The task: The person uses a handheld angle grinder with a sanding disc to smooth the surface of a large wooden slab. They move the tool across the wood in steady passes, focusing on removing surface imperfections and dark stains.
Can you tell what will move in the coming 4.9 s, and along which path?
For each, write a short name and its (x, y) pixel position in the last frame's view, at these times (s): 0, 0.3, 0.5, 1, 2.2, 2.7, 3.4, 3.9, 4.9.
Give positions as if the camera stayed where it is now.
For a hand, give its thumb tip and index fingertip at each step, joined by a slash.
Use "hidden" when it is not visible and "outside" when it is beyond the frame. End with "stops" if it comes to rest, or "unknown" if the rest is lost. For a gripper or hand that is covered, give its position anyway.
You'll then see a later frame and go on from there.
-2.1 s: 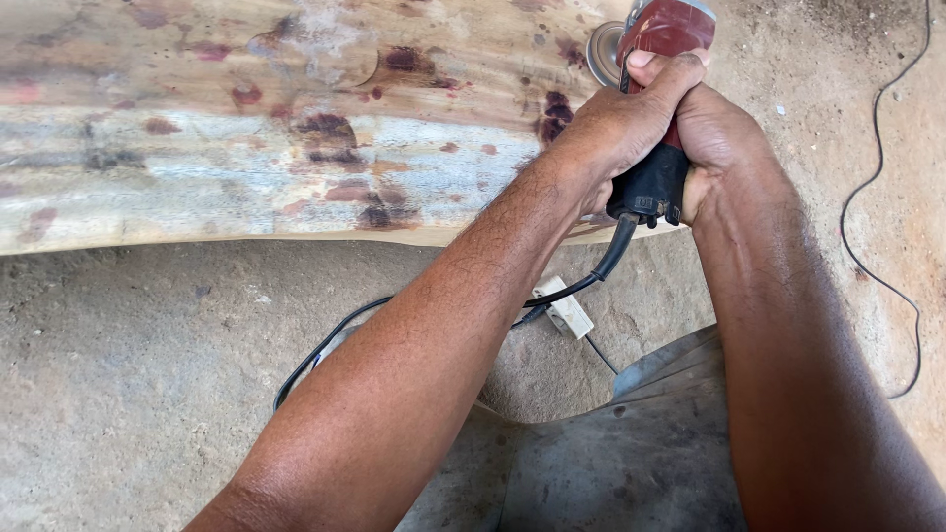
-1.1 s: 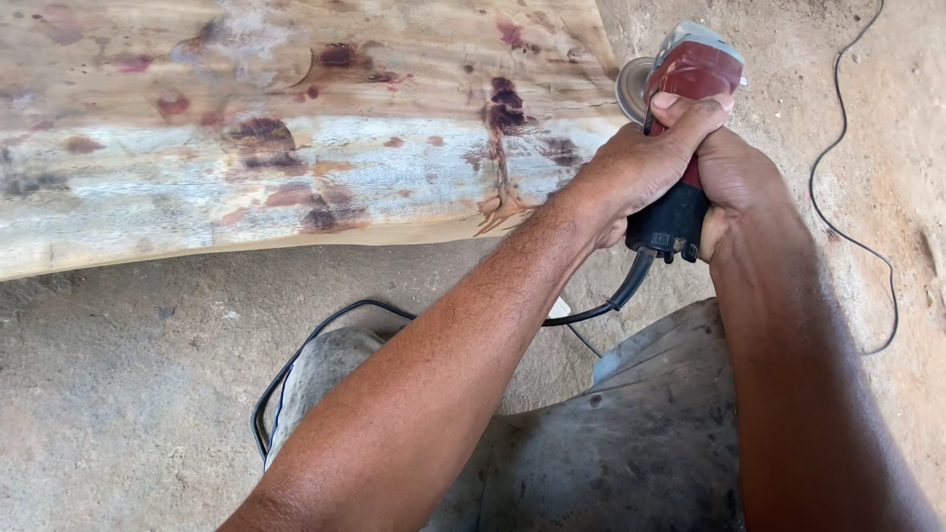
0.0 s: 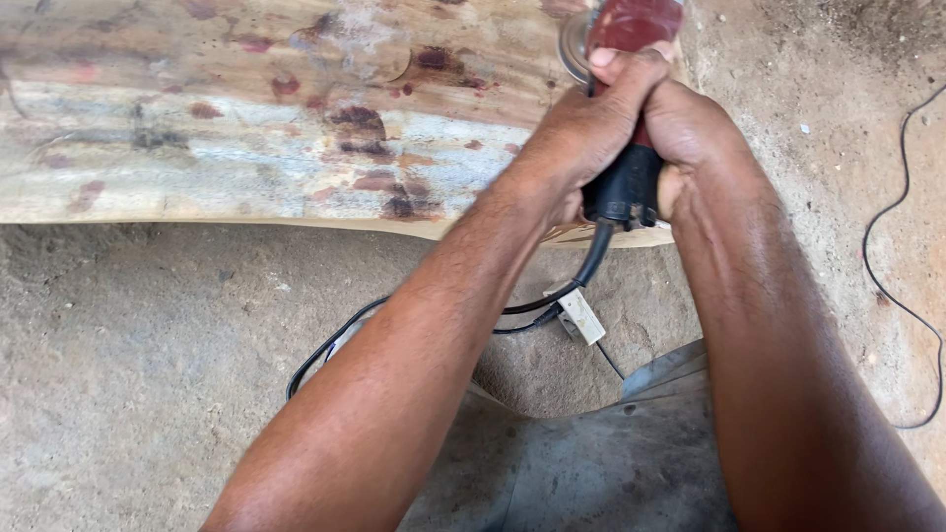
red and black angle grinder: (628, 103) (539, 95) (646, 131) (773, 187) (718, 86) (596, 64) (736, 144) (703, 109) (562, 70)
left hand: (661, 59)/(644, 118) (559, 22)/(562, 86) (683, 83)/(660, 129) (836, 158)/(775, 198) (768, 47)/(728, 104) (632, 8)/(622, 77) (788, 105)/(752, 149) (751, 73)/(713, 126) (590, 12)/(584, 72)
right hand: (607, 52)/(595, 82) (508, 32)/(502, 58) (630, 82)/(615, 105) (775, 137)/(753, 159) (707, 33)/(681, 64) (575, 3)/(561, 38) (724, 96)/(710, 113) (690, 65)/(673, 97) (542, 18)/(533, 55)

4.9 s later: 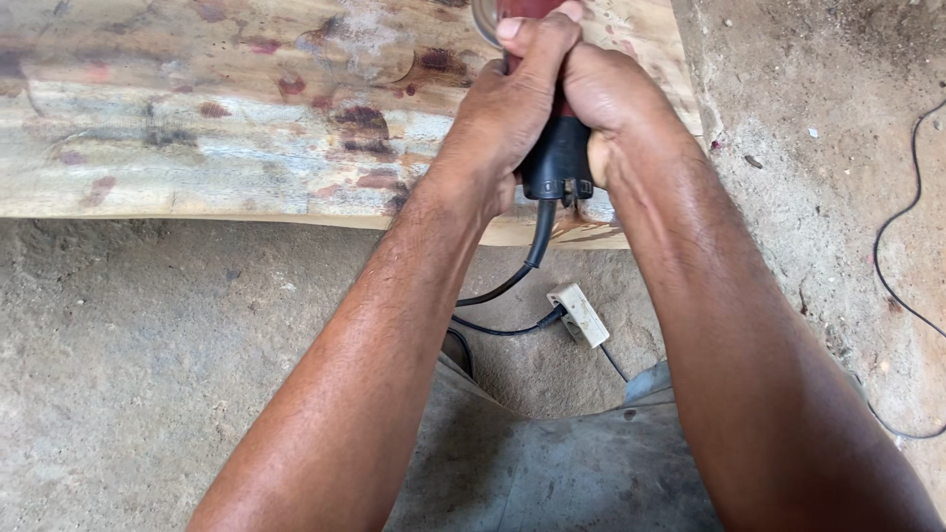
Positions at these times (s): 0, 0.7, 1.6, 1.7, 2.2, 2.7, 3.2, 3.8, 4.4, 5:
red and black angle grinder: (551, 77) (717, 108) (659, 46) (656, 43) (625, 36) (571, 18) (670, 28) (693, 29) (644, 14) outside
left hand: (575, 20)/(575, 78) (89, 81)/(41, 51) (5, 31)/outside unknown
right hand: (528, 26)/(523, 63) (702, 69)/(693, 87) (636, 9)/(629, 23) (630, 7)/(623, 21) outside/(596, 16) outside/(548, 1) outside outside/(675, 1) outside outside

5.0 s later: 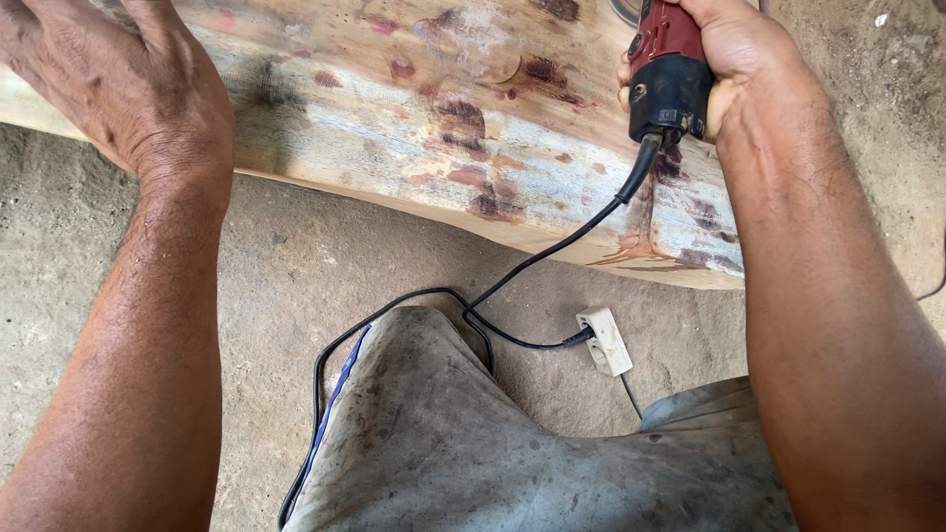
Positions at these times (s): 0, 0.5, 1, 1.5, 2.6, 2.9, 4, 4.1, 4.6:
red and black angle grinder: (673, 33) (745, 49) (750, 45) (672, 15) (716, 43) (683, 42) (603, 29) (615, 36) (683, 46)
left hand: (140, 6)/outside outside (144, 0)/outside (144, 7)/outside outside (166, 15)/outside outside outside outside
right hand: outside/(656, 15) outside/(727, 27) outside/(733, 29) outside outside/(696, 13) outside/(663, 9) outside/(581, 5) outside/(589, 10) outside/(651, 26)

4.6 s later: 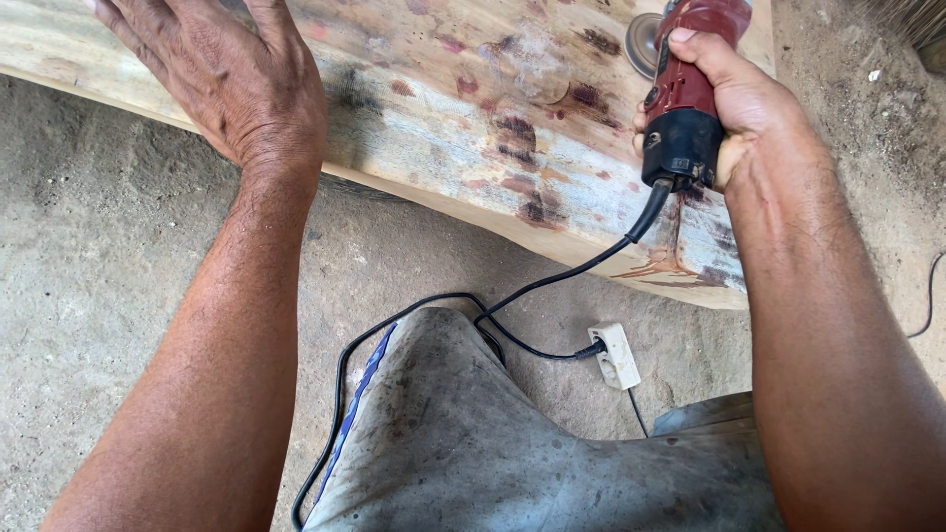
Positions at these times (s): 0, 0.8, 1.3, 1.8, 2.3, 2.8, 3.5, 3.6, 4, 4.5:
red and black angle grinder: (690, 80) (695, 95) (626, 86) (686, 108) (604, 96) (709, 152) (597, 147) (569, 147) (645, 170) (570, 165)
left hand: outside outside outside outside outside (144, 5)/outside (39, 16)/outside (34, 14)/(1, 11) (43, 18)/outside (22, 27)/outside
right hand: (674, 36)/(661, 62) (675, 53)/(667, 78) (607, 44)/(620, 64) (666, 64)/(659, 91) (585, 59)/(592, 82) (693, 112)/(683, 133) (573, 108)/(575, 135) (546, 109)/(549, 135) (625, 130)/(626, 155) (547, 134)/(556, 161)

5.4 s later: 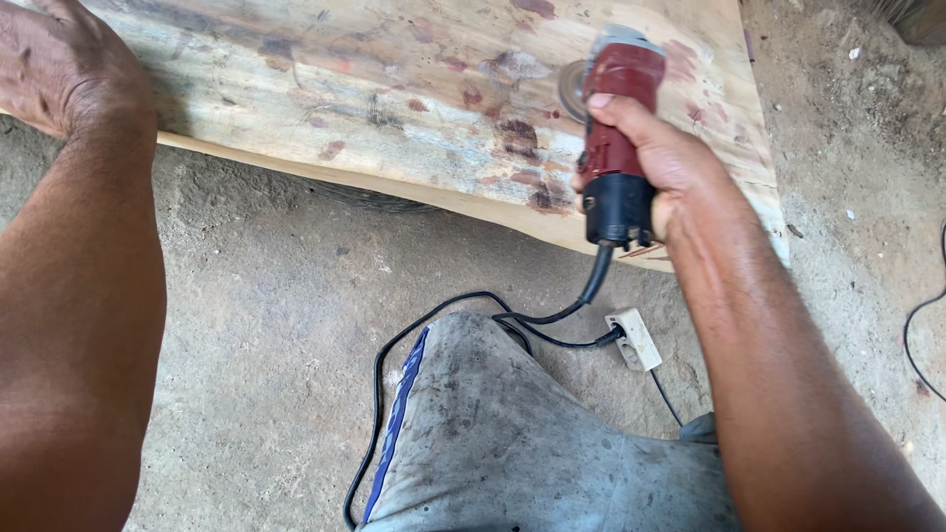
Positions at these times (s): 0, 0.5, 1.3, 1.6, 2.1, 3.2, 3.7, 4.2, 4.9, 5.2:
red and black angle grinder: (619, 136) (640, 148) (562, 136) (617, 120) (627, 111) (575, 99) (617, 103) (549, 101) (652, 184) (592, 190)
left hand: outside/(48, 23) (70, 60)/(38, 18) (34, 0)/(36, 32) outside outside outside outside outside outside outside
right hand: (595, 105)/(601, 129) (614, 118)/(619, 141) (536, 105)/(540, 131) (591, 85)/(594, 104) (604, 73)/(601, 97) (544, 71)/(558, 90) (585, 68)/(590, 89) (515, 70)/(528, 95) (627, 154)/(626, 178) (568, 159)/(565, 187)

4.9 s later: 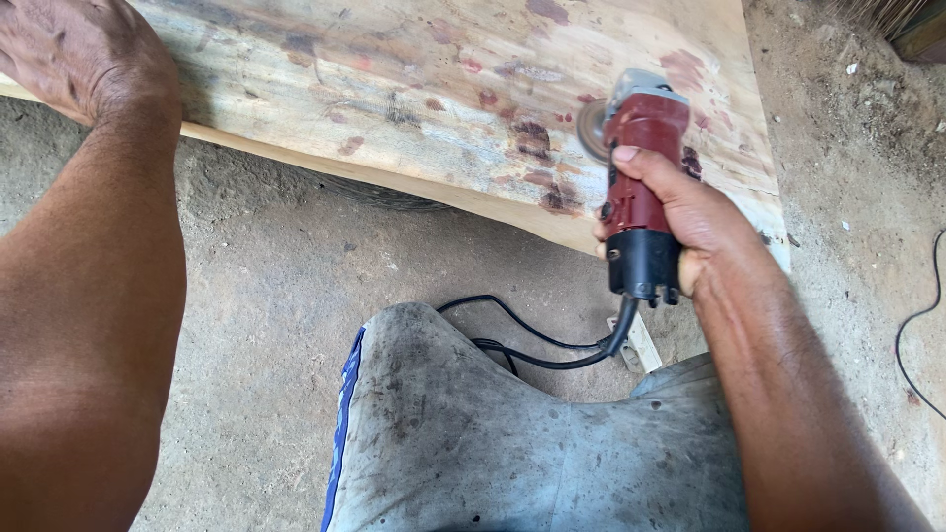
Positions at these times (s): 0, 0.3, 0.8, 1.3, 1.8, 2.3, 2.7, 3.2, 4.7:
red and black angle grinder: (645, 185) (587, 188) (590, 188) (619, 190) (578, 199) (600, 211) (563, 215) (633, 240) (633, 266)
left hand: outside outside outside (125, 2)/(82, 1) (131, 13)/(117, 26) (111, 11)/(85, 18) (115, 12)/(93, 17) (123, 9)/(108, 22) (130, 36)/(112, 29)
right hand: (620, 155)/(619, 180) (564, 157)/(561, 186) (564, 159)/(569, 187) (596, 156)/(590, 185) (550, 174)/(553, 198) (573, 183)/(577, 211) (536, 193)/(543, 218) (610, 211)/(608, 236) (610, 237)/(605, 262)

